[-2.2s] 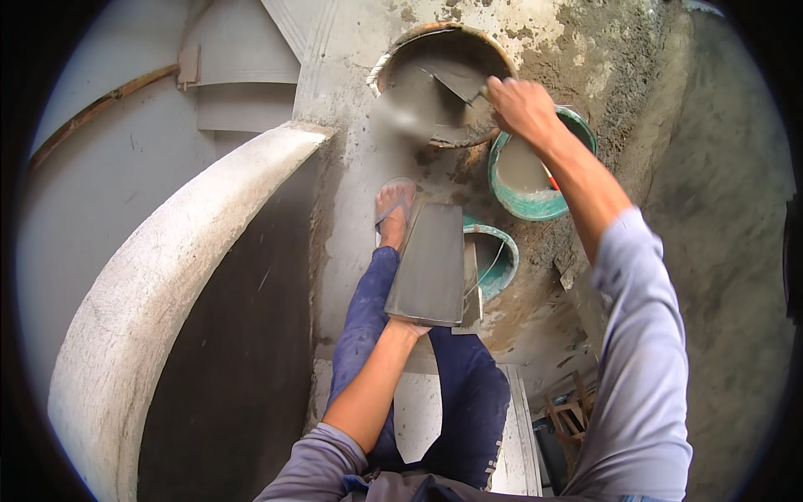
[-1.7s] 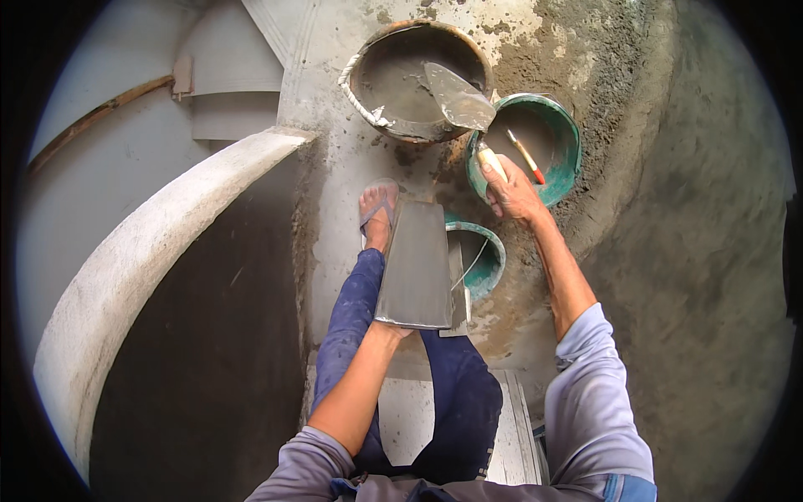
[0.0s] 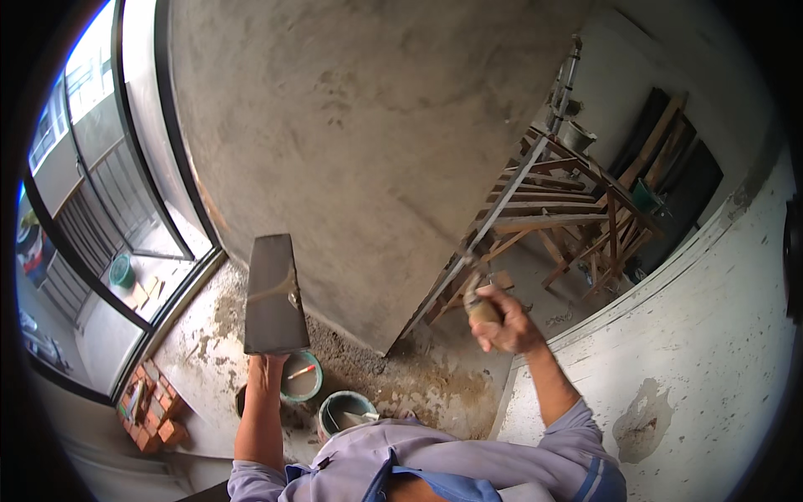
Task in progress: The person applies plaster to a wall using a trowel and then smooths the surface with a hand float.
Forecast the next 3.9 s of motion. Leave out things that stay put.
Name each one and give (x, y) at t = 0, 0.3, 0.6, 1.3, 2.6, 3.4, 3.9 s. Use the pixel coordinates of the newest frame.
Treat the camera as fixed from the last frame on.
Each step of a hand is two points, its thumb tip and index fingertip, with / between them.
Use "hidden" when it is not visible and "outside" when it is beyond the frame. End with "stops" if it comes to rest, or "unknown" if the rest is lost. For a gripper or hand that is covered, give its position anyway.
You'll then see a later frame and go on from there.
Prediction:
pointed trowel with wooden handle: (457, 254) (567, 142) (601, 98) (639, 52) (506, 191) (530, 202) (554, 158)
dark rectangular hand float: (275, 296) (312, 289) (319, 295) (329, 300) (384, 278) (335, 300) (305, 318)
left hand: (278, 309)/(282, 296) (318, 304)/(323, 293) (325, 309)/(330, 299) (325, 312)/(331, 302) (374, 286)/(385, 262) (336, 319)/(333, 298) (312, 335)/(303, 315)
right hand: (477, 332)/(473, 296) (591, 221)/(573, 201) (634, 142)/(615, 145) (667, 92)/(651, 88) (519, 254)/(527, 226) (563, 245)/(568, 222) (588, 183)/(589, 169)

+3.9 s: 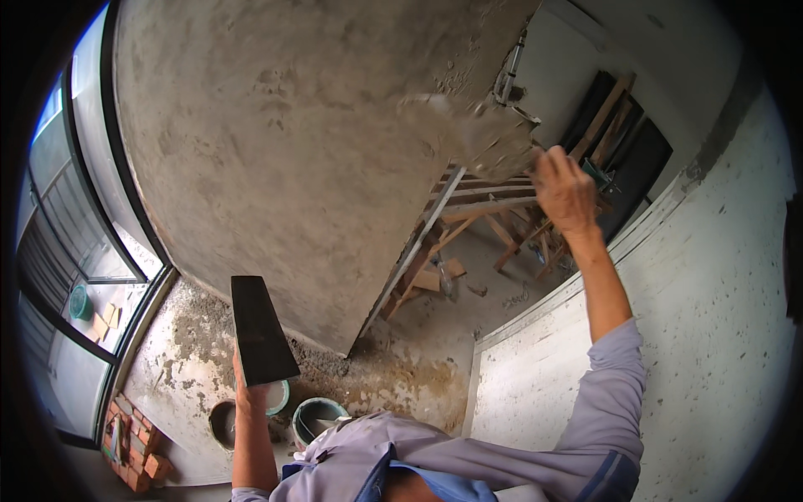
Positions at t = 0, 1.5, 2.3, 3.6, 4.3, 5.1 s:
pointed trowel with wooden handle: (499, 143) (472, 178) (472, 380) hidden (455, 342) (370, 297)
dark rectangular hand float: (261, 331) (257, 260) (453, 92) outside (334, 275) (318, 293)
left hand: (271, 348)/(259, 328) (237, 262)/(231, 227) (443, 100)/(468, 62) outside (324, 274)/(315, 251) (307, 294)/(315, 279)
right hand: (535, 165)/(536, 152) (503, 208)/(508, 194) (466, 390)/(470, 389) (441, 388)/(448, 391) (452, 380)/(460, 374) (404, 326)/(405, 312)

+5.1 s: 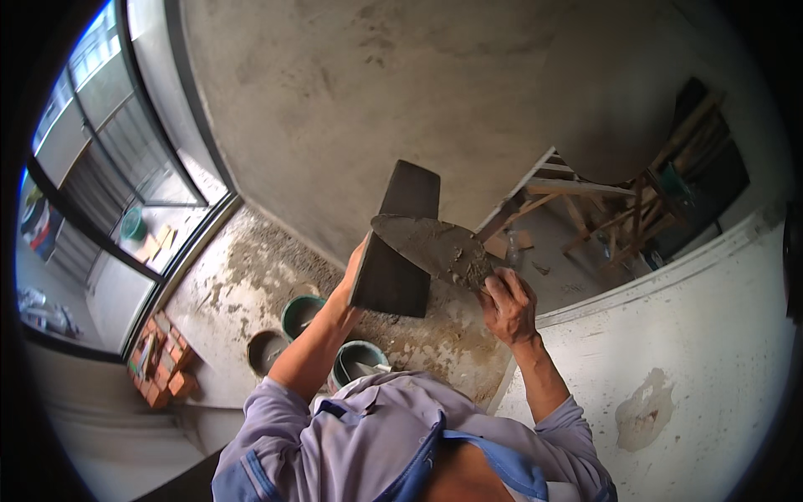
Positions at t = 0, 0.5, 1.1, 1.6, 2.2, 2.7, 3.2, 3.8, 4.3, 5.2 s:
pointed trowel with wooden handle: (452, 255) (616, 139) (613, 140) (608, 154) (701, 122) (549, 237) (461, 332) (324, 326) stops
dark rectangular hand float: (399, 241) (371, 268) (321, 279) (312, 283) (292, 283) (294, 265) (268, 319) (341, 388) (349, 369) (443, 349)
left hand: (387, 240)/(397, 226) (356, 253)/(365, 228) (296, 274)/(307, 261) (287, 281)/(300, 272) (272, 281)/(284, 275) (274, 261)/(282, 245) (259, 329)/(263, 319) (340, 399)/(343, 392) (344, 373)/(348, 368) (352, 416)/(349, 405)
right hand: (480, 292)/(485, 278) (626, 207)/(627, 192) (643, 197)/(648, 175) (633, 196)/(637, 185) (727, 142)/(691, 122) (575, 221)/(549, 222) (467, 353)/(465, 345) (330, 327)/(336, 328) (363, 366)/(357, 377) (444, 361)/(442, 343)

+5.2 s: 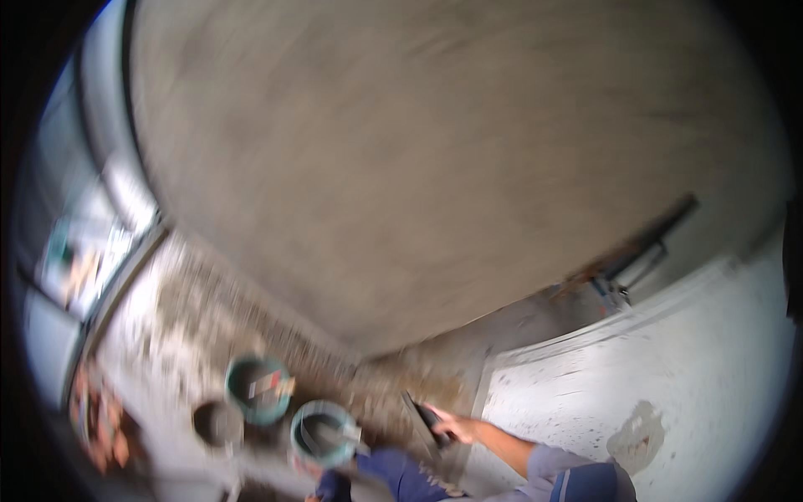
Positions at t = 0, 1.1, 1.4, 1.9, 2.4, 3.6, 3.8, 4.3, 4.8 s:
dark rectangular hand float: (427, 420) (738, 129) (753, 128) (704, 135) (719, 125) (749, 149) (630, 177) (668, 146) (731, 134)
right hand: (431, 435)/(422, 412) (734, 157)/(746, 112) unknown

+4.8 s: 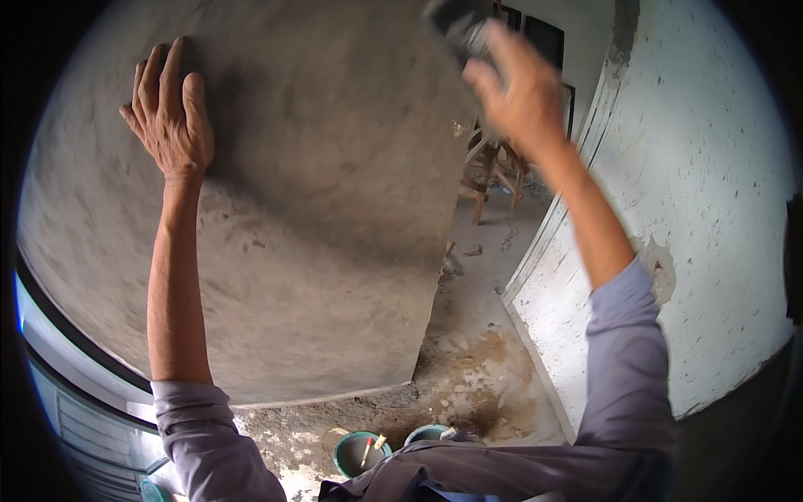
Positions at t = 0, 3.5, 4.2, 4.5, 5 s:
dark rectangular hand float: (467, 40) (469, 441) (431, 477) (462, 460) (503, 431)
teal bucket with wire handle: (430, 435) (430, 435) (437, 444) (465, 428) (504, 405)
flat steel finishing trowel: hidden (453, 427) (446, 443) (478, 428) (516, 412)
left hand: (196, 78)/(176, 40) (184, 215)/(164, 166) (291, 374)/(269, 348) (304, 364)/(284, 339) (312, 353)/(296, 330)
right hand: (462, 77)/(475, 35) (471, 429)/(468, 430) (427, 470)/(426, 468) (457, 451)/(455, 448) (498, 422)/(498, 421)

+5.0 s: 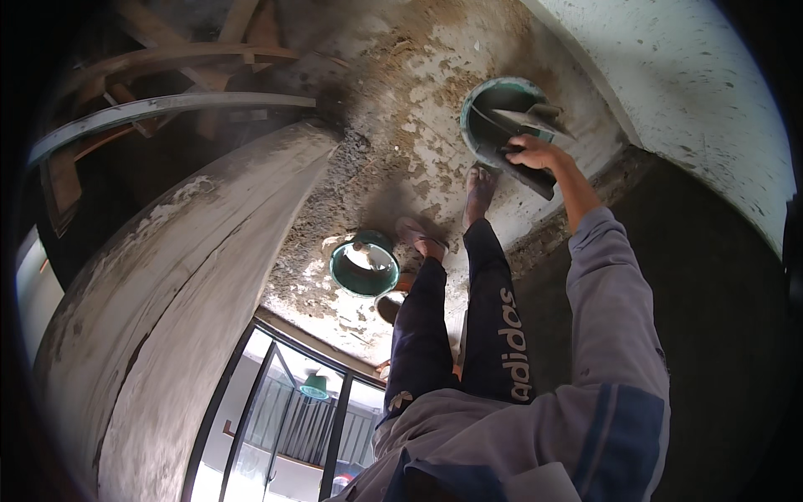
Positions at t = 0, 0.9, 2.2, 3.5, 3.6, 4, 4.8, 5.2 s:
dark rectangular hand float: (522, 169) (509, 153) hidden hidden hidden hidden hidden hidden
left hand: (187, 391)/(164, 379) (161, 372)/(139, 359) unknown
right hand: (507, 157)/(508, 145) (516, 135)/(513, 136) unknown

